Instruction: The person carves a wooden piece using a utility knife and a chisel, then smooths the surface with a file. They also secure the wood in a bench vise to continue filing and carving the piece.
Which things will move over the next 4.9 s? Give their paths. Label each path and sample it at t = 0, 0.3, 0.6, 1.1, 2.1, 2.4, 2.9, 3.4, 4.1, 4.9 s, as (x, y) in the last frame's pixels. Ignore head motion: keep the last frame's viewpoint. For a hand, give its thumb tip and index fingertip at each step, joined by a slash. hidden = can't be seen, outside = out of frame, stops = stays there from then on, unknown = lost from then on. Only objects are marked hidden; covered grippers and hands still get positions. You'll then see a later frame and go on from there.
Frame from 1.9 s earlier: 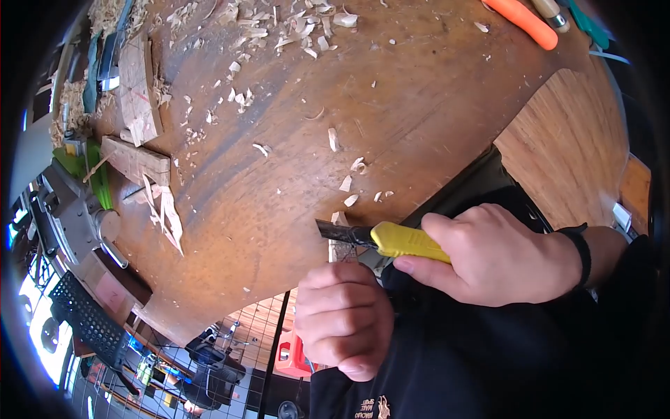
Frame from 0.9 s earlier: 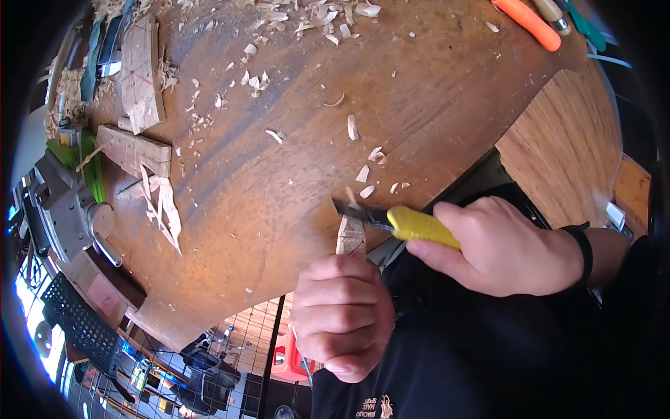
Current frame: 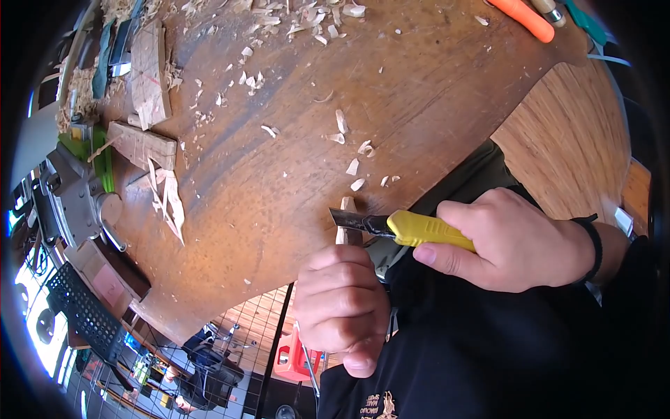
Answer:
yellow utility knife: (417, 228) (430, 230) (410, 223) (419, 225) (412, 226) (412, 226) (410, 235) (406, 240) (397, 235) (337, 203)
small carved wooden piece: (349, 241) (352, 236) (349, 235) (346, 240) (351, 235) (349, 243) (331, 255) (322, 254) (320, 261) (296, 253)
left hand: (366, 364)/(371, 315) (359, 378)/(375, 313) (346, 374)/(368, 313) (343, 368)/(361, 320) (407, 327)/(380, 311) (374, 394)/(373, 329) (360, 416)/(353, 335) (311, 400)/(330, 340) (329, 384)/(336, 339) (208, 320)/(254, 326)
right hand: (422, 260)/(464, 243) (435, 263)/(477, 246) (414, 251)/(460, 241) (423, 252)/(466, 245) (419, 254)/(463, 246) (419, 255)/(468, 246) (417, 262)/(465, 250) (406, 268)/(460, 258) (394, 261)/(446, 255) (341, 211)/(401, 227)

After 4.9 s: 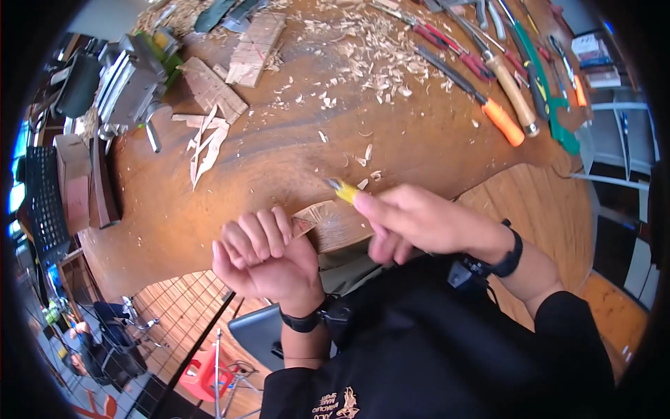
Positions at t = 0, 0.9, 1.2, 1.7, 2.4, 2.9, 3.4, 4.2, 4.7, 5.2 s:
yellow utility knife: (353, 196) (409, 119) (413, 112) (421, 101) (376, 169) (372, 155) (370, 139) (375, 144) (375, 141) (379, 145)
small carved wooden piece: (314, 217) (329, 193) (343, 194) (348, 183) (323, 180) (322, 171) (316, 180) (319, 168) (320, 151) (313, 159)
left hand: (210, 244)/(248, 266) (261, 204)/(288, 196) (359, 200)/(337, 175) (349, 197)/(350, 171) (300, 181)/(346, 188) (320, 165)/(347, 187) (296, 175)/(335, 172) (314, 153)/(337, 173) (317, 134)/(340, 173) (311, 154)/(337, 174)
right hand: (362, 194)/(383, 234) (359, 172)/(397, 172) (362, 168)/(402, 167) (369, 158)/(406, 152) (370, 194)/(400, 168) (361, 178)/(402, 159) (360, 156)/(392, 145) (362, 168)/(396, 138) (361, 164)/(401, 138) (363, 165)/(399, 144)

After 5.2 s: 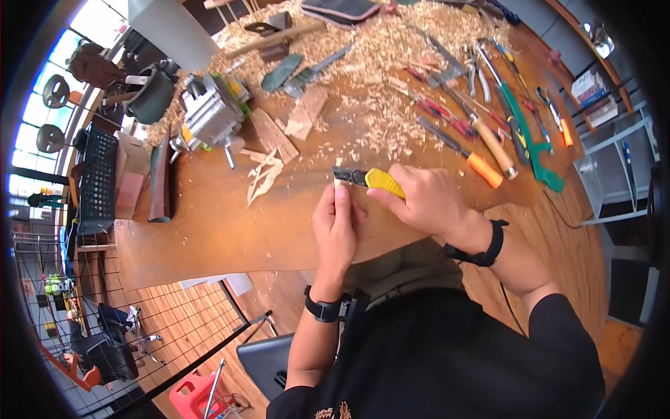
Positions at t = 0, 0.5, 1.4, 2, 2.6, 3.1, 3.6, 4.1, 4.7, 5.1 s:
yellow utility knife: (383, 182) (380, 192) (385, 188) (385, 185) (388, 182) (388, 194) (398, 163) (386, 194) (383, 181) (385, 193)
small carved wooden piece: (341, 191) (339, 196) (348, 196) (352, 193) (351, 198) (348, 202) (349, 196) (346, 198) (344, 197) (349, 203)
left hand: (340, 186)/(356, 203) (337, 191)/(356, 196) (350, 193)/(357, 198) (353, 184)/(359, 202) (353, 193)/(360, 201) (352, 194)/(361, 203) (355, 190)/(361, 202) (345, 192)/(358, 197) (350, 188)/(357, 198) (342, 192)/(355, 195)
right hand: (372, 194)/(397, 183) (368, 205)/(395, 191) (374, 201)/(402, 193) (373, 199)/(403, 189) (378, 190)/(405, 186) (377, 209)/(406, 197) (383, 176)/(412, 174) (376, 207)/(403, 197) (372, 195)/(400, 185) (374, 203)/(402, 195)

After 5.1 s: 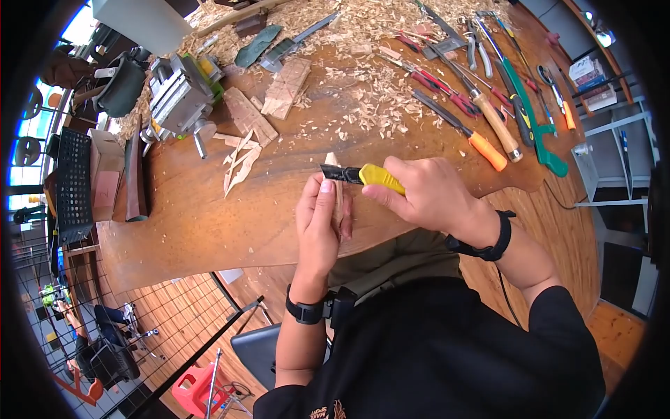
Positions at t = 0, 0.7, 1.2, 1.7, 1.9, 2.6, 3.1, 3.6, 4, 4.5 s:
yellow utility knife: (379, 178) (367, 176) (384, 132) (388, 147) (400, 128) (427, 81) (410, 98) (400, 175) (390, 174) (380, 135)
small carved wooden piece: (337, 192) (325, 185) (328, 201) (355, 188) (360, 181) (337, 110) (364, 163) (350, 184) (343, 181) (341, 186)
left hand: (328, 179)/(344, 182) (328, 175)/(340, 209) (311, 183)/(336, 194) (355, 193)/(357, 175) (354, 198)/(358, 185) (327, 143)/(359, 120) (359, 166)/(398, 170) (349, 191)/(364, 188) (336, 182)/(357, 194) (336, 186)/(356, 193)
right hand: (366, 191)/(399, 180) (364, 176)/(398, 168) (377, 146)/(399, 163) (364, 170)/(365, 166) (373, 146)/(374, 153) (399, 94)/(387, 93) (369, 153)/(365, 122) (389, 187)/(404, 176) (378, 187)/(410, 178) (368, 142)/(397, 156)

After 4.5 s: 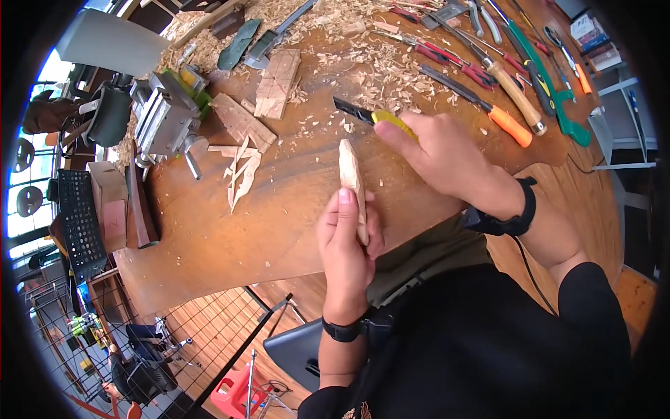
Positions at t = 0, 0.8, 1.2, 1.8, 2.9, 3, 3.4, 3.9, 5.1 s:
yellow utility knife: (389, 123) (406, 171) (405, 171) (411, 170) (419, 165) (417, 165) (417, 165) (407, 184) (412, 203)
small carved wooden piece: (353, 189) (364, 197) (377, 193) (364, 194) (365, 178) (368, 177) (385, 193) (340, 201) (345, 201)
left hand: (347, 190)/(371, 194) (376, 210)/(346, 175) (393, 212)/(373, 182) (399, 204)/(375, 194) (395, 237)/(400, 208) (398, 235)/(402, 207) (407, 254)/(409, 227) (405, 227)/(381, 216) (388, 243)/(374, 255)
right hand: (377, 134)/(413, 143) (398, 185)/(417, 180) (396, 187)/(412, 179) (398, 190)/(413, 183) (403, 175)/(422, 181) (402, 175)/(422, 181) (401, 175)/(418, 180) (392, 198)/(409, 193) (395, 214)/(430, 217)

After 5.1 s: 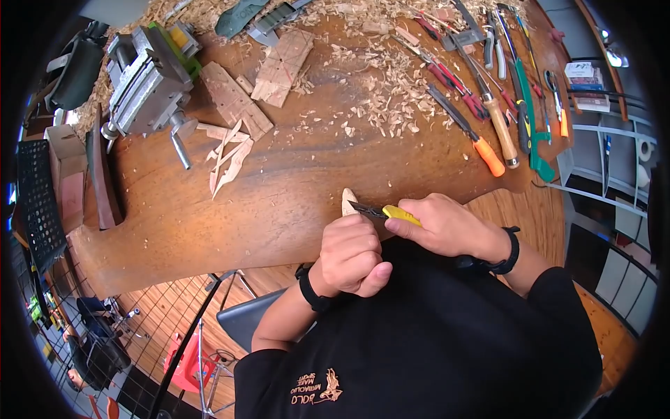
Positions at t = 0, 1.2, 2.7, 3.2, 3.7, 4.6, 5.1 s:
yellow utility knife: (399, 215) (380, 209) (372, 213) (375, 206) (382, 212) (380, 206) (391, 210)
left hand: (389, 258)/(370, 262) (343, 253)/(346, 261) (308, 251)/(332, 259) (336, 255)/(344, 261) (350, 254)/(344, 262) (381, 253)/(361, 263) (381, 253)/(361, 263)
right hand: (387, 225)/(409, 227) (367, 215)/(397, 224) (360, 217)/(385, 236) (362, 210)/(387, 232) (371, 218)/(397, 232) (371, 217)/(399, 220) (382, 221)/(409, 228)

